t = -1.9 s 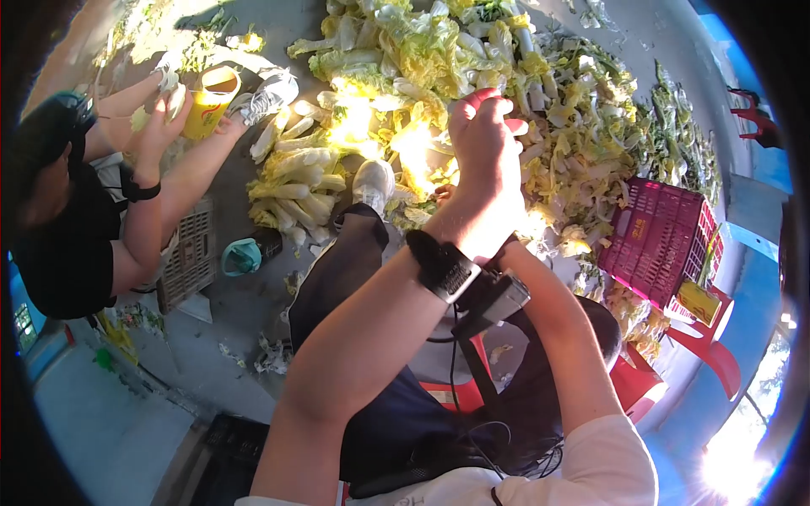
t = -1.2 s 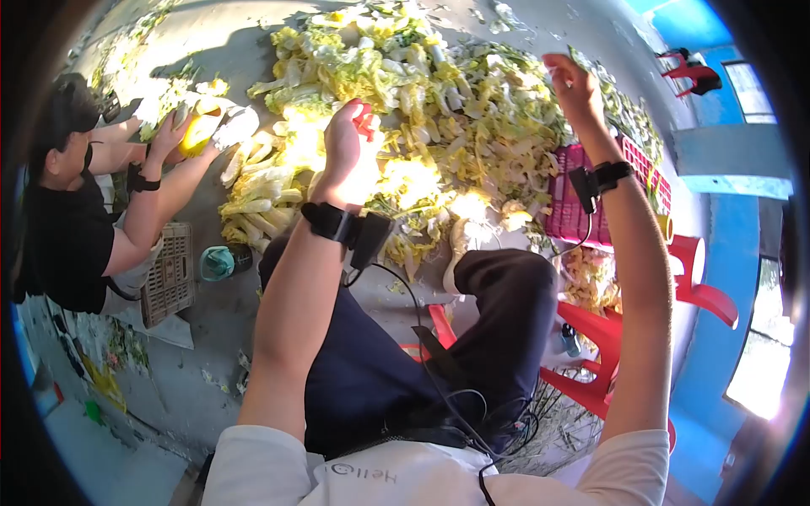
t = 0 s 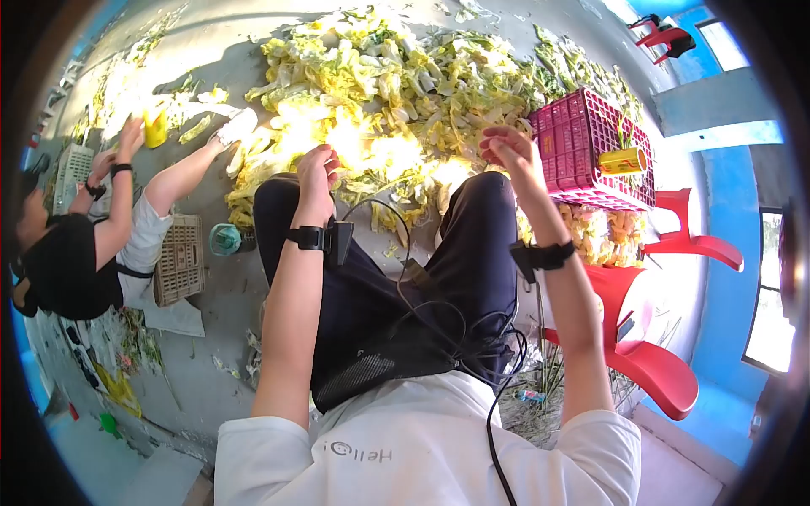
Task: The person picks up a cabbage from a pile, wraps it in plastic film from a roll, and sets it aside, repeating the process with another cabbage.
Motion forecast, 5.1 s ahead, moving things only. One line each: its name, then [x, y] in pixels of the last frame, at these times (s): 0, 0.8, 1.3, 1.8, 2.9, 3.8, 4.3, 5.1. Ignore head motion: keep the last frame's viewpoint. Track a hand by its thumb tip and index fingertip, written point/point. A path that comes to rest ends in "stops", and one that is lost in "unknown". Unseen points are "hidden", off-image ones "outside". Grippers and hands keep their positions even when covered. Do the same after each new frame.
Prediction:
bunch of napa cabbage leaves: hidden hidden hidden hidden hidden [336, 122] [366, 98] [452, 89]
left hand: [327, 150]/[329, 148] [388, 73]/[388, 71] [367, 77]/[365, 74] [354, 71]/[354, 69] [329, 84]/[326, 81] [312, 92]/[309, 89] [325, 69]/[322, 70] [408, 75]/[403, 73]
right hand: [492, 143]/[484, 134] [413, 136]/[414, 134] [349, 164]/[357, 158] [351, 166]/[356, 154] [340, 175]/[339, 164] [331, 145]/[332, 137] [358, 124]/[362, 117] [444, 95]/[448, 84]

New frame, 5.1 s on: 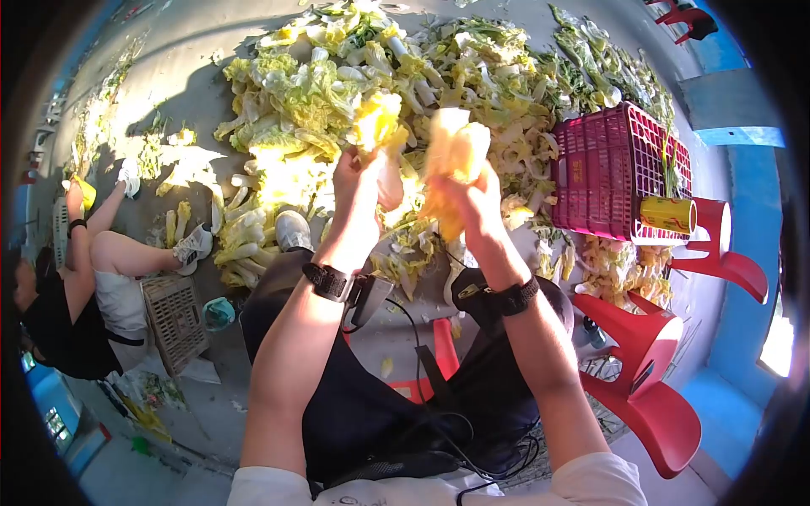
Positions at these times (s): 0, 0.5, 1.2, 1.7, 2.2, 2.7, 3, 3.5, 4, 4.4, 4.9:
bunch of napa cabbage leaves: [453, 164] [458, 143] [373, 171] [285, 162] [270, 170] [315, 162] [349, 155] [289, 193] [284, 206] [309, 189] [404, 230]
left hand: [380, 149]/[375, 138] [387, 135]/[386, 130] [388, 154]/[402, 158] [292, 139]/[300, 144] [260, 159]/[292, 150] [291, 159]/[338, 139] [341, 158]/[390, 145] [298, 186]/[305, 189] [287, 198]/[291, 198] [310, 181]/[322, 175] [407, 252]/[436, 227]
right hand: [440, 181]/[447, 152] [474, 122]/[456, 122] [430, 143]/[403, 130] [356, 152]/[361, 147] [326, 147]/[331, 145] [386, 185]/[398, 152] [418, 270]/[412, 173] [347, 117]/[359, 94] [333, 123]/[342, 121] [394, 104]/[385, 111] [419, 252]/[437, 192]

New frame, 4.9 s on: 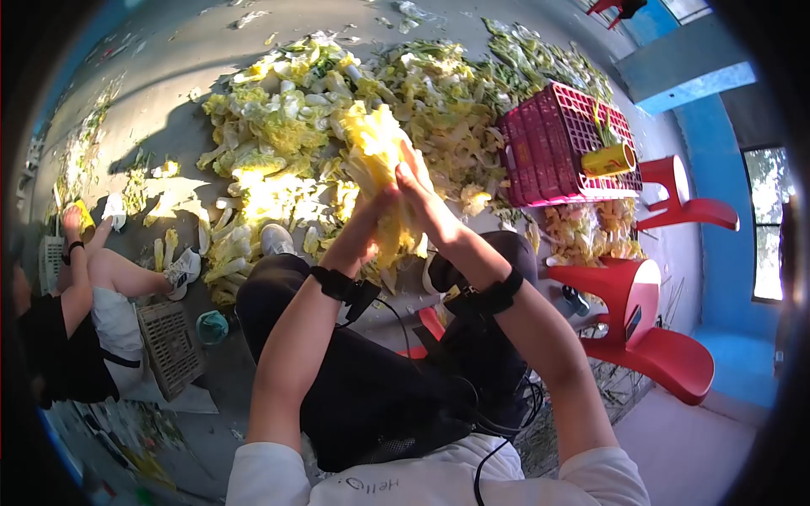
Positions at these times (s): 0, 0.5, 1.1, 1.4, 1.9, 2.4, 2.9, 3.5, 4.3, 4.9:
bunch of napa cabbage leaves: [380, 171] [386, 182] [357, 170] [367, 174] [376, 172] [364, 169] [361, 168] [287, 175] [320, 159] [332, 164]
yellow roll of plastic film: [607, 161] [607, 161] [607, 161] [607, 161] [607, 161] [609, 159] [605, 151] [357, 151] [366, 142] [367, 146]
left hand: [384, 182]/[403, 173] [376, 171]/[397, 168] [335, 151]/[366, 145] [348, 154]/[375, 151] [350, 153]/[379, 149] [337, 160]/[369, 155] [338, 162]/[369, 161] [268, 166]/[294, 147] [319, 166]/[334, 157] [340, 177]/[333, 159]
right hand: [392, 176]/[399, 143] [415, 148]/[394, 153] [576, 260]/[572, 260] [549, 308]/[545, 309] [582, 280]/[581, 278] [602, 156]/[602, 160] [617, 149]/[603, 145] [382, 125]/[350, 135] [369, 127]/[370, 111] [364, 130]/[368, 127]

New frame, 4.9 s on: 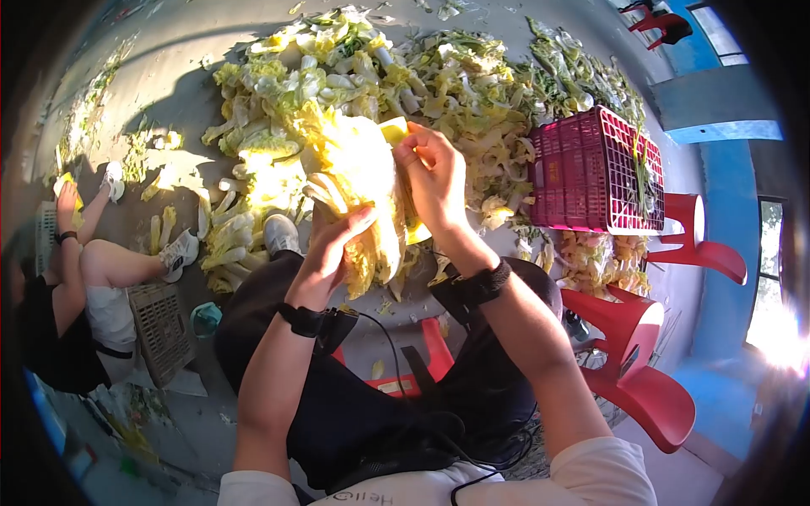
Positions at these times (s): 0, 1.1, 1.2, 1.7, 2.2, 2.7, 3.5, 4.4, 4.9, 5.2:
bunch of napa cabbage leaves: [357, 190] [365, 195] [365, 197] [376, 202] [386, 201] [377, 199] [356, 212] [365, 209] [365, 220] [362, 215]
yellow roll of plastic film: [402, 171] [406, 162] [402, 158] [414, 169] [422, 169] [410, 168] [378, 194] [393, 183] [395, 195] [390, 194]
left hand: [367, 212]/[358, 180] [361, 204]/[368, 189] [363, 202]/[370, 189] [380, 205]/[378, 189] [363, 194]/[386, 182] [361, 192]/[382, 187] [338, 199]/[353, 192] [345, 193]/[360, 194] [351, 200]/[369, 203] [346, 193]/[365, 197]
right hand: [401, 149]/[405, 145] [420, 138]/[425, 135] [416, 140]/[422, 137] [415, 162]/[412, 155] [422, 193]/[405, 154] [417, 196]/[423, 154] [398, 200]/[406, 179] [414, 208]/[401, 183] [412, 252]/[395, 189] [420, 238]/[393, 185]

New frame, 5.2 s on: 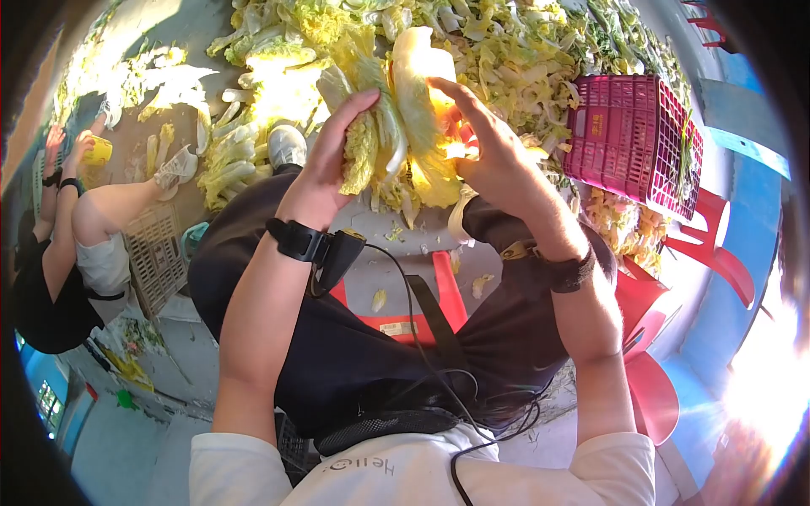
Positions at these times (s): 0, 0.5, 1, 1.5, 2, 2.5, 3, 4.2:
bunch of napa cabbage leaves: [390, 120] [387, 131] [406, 133] [412, 127] [409, 130] [413, 127] [382, 146] [392, 141]
yellow roll of plastic film: [440, 89] [451, 97] [470, 107] [473, 106] [459, 104] [452, 98] [465, 123] [477, 95]
left hand: [372, 90]/[395, 99] [371, 94]/[390, 105] [379, 97]/[397, 105] [410, 109]/[421, 117] [398, 110]/[413, 119] [408, 105]/[424, 115] [394, 118]/[415, 116] [378, 107]/[436, 100]
right hand: [461, 160]/[437, 86] [431, 188]/[444, 91] [452, 182]/[468, 98] [450, 171]/[448, 128] [451, 183]/[449, 111] [456, 164]/[442, 102] [473, 203]/[422, 142] [491, 232]/[451, 184]

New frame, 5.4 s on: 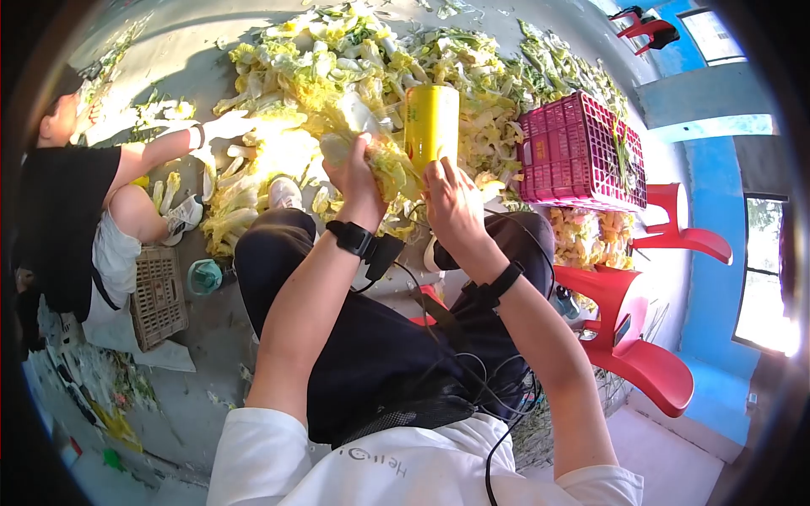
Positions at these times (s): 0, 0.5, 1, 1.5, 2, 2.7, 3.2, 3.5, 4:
yellow roll of plastic film: [432, 129] [422, 132] [427, 120] [439, 110] [476, 96] [405, 114] [385, 125] [391, 133] [405, 148]
left hand: [356, 138]/[367, 137] [360, 134]/[373, 131] [365, 121]/[384, 117] [352, 117]/[384, 110] [350, 117]/[367, 112] [329, 119]/[365, 106] [330, 127]/[355, 120] [342, 126]/[360, 120] [355, 136]/[374, 133]
right hand: [429, 188]/[428, 179] [445, 173]/[441, 169] [466, 137]/[468, 129] [464, 131]/[451, 118] [490, 123]/[494, 104] [446, 156]/[432, 167] [417, 169]/[410, 135] [421, 173]/[413, 154] [426, 183]/[425, 177]

